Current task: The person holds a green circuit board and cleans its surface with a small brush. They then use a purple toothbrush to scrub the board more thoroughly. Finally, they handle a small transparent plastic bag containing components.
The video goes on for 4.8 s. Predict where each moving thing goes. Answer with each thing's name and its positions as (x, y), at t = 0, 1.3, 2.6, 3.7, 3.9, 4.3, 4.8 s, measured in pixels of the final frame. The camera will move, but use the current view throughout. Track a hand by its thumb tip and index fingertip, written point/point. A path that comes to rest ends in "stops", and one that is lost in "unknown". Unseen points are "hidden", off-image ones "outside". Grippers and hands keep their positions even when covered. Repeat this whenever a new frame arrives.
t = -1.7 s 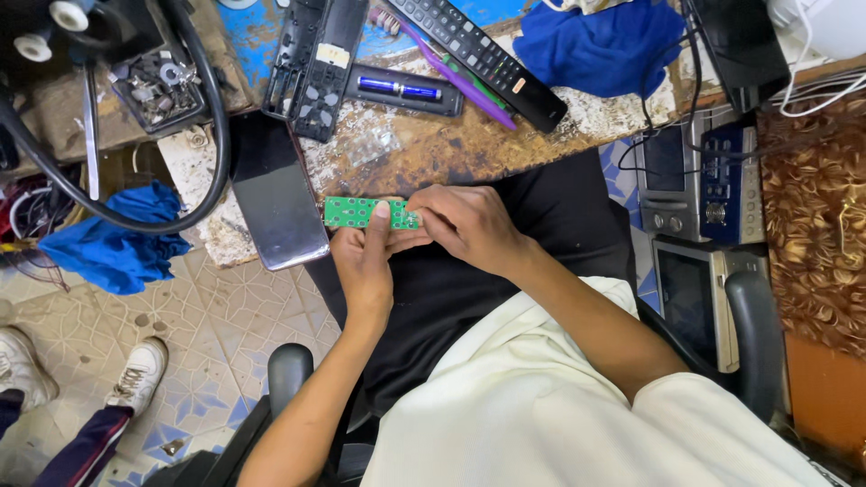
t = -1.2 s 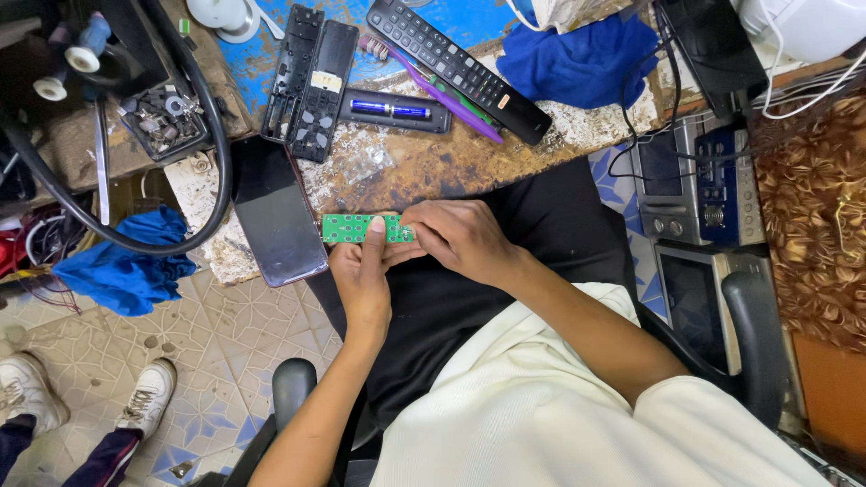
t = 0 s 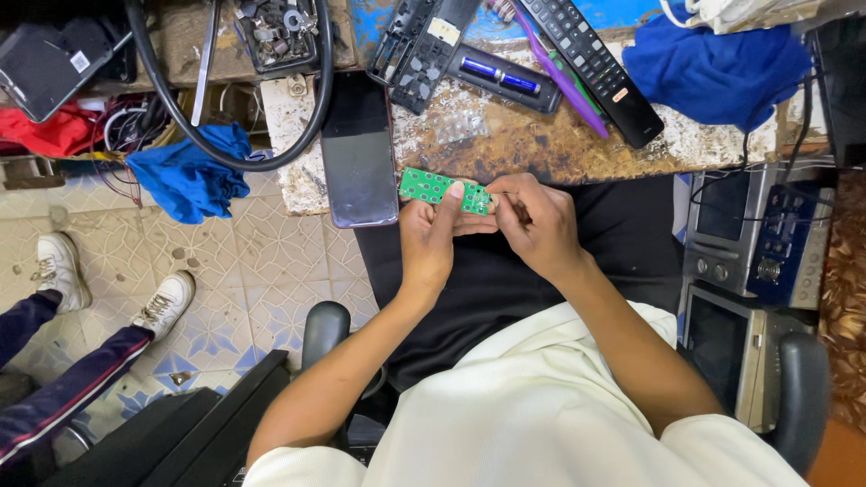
green circuit board: (447, 192) (435, 197) (422, 207) (421, 208) (413, 207) (412, 203) (444, 190)
left hand: (456, 192)/(472, 207) (456, 194)/(473, 201) (454, 196)/(470, 176) (452, 194)/(470, 176) (451, 194)/(473, 181) (449, 193)/(469, 179) (473, 190)/(489, 215)
right hand: (499, 195)/(489, 187) (496, 195)/(484, 190) (494, 201)/(484, 199) (495, 200)/(484, 197) (500, 194)/(482, 190) (491, 218)/(473, 220) (533, 208)/(521, 207)

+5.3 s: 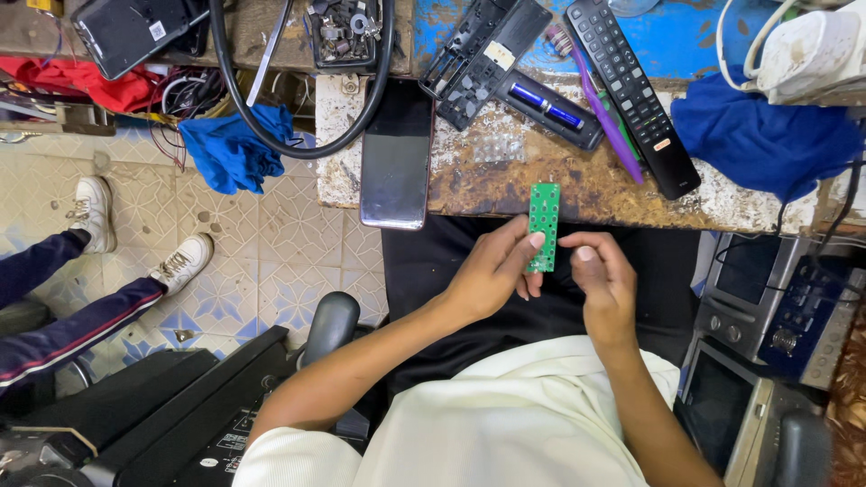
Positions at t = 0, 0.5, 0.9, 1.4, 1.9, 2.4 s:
green circuit board: (543, 227) (585, 232) (586, 175) (580, 190) stops
small transparent plastic bag of components: (498, 149) (498, 149) (498, 149) (495, 176) (493, 203) (499, 190)
left hand: (540, 236)/(546, 258) (546, 235)/(549, 226) (506, 201)/(506, 189) (478, 195)/(496, 178) (479, 203)/(498, 201) (483, 212)/(476, 171)
right hand: (582, 251)/(563, 244) (574, 214)/(595, 237) (570, 177)/(585, 148) (508, 171)/(518, 170) (503, 227)/(516, 192) (510, 196)/(533, 208)

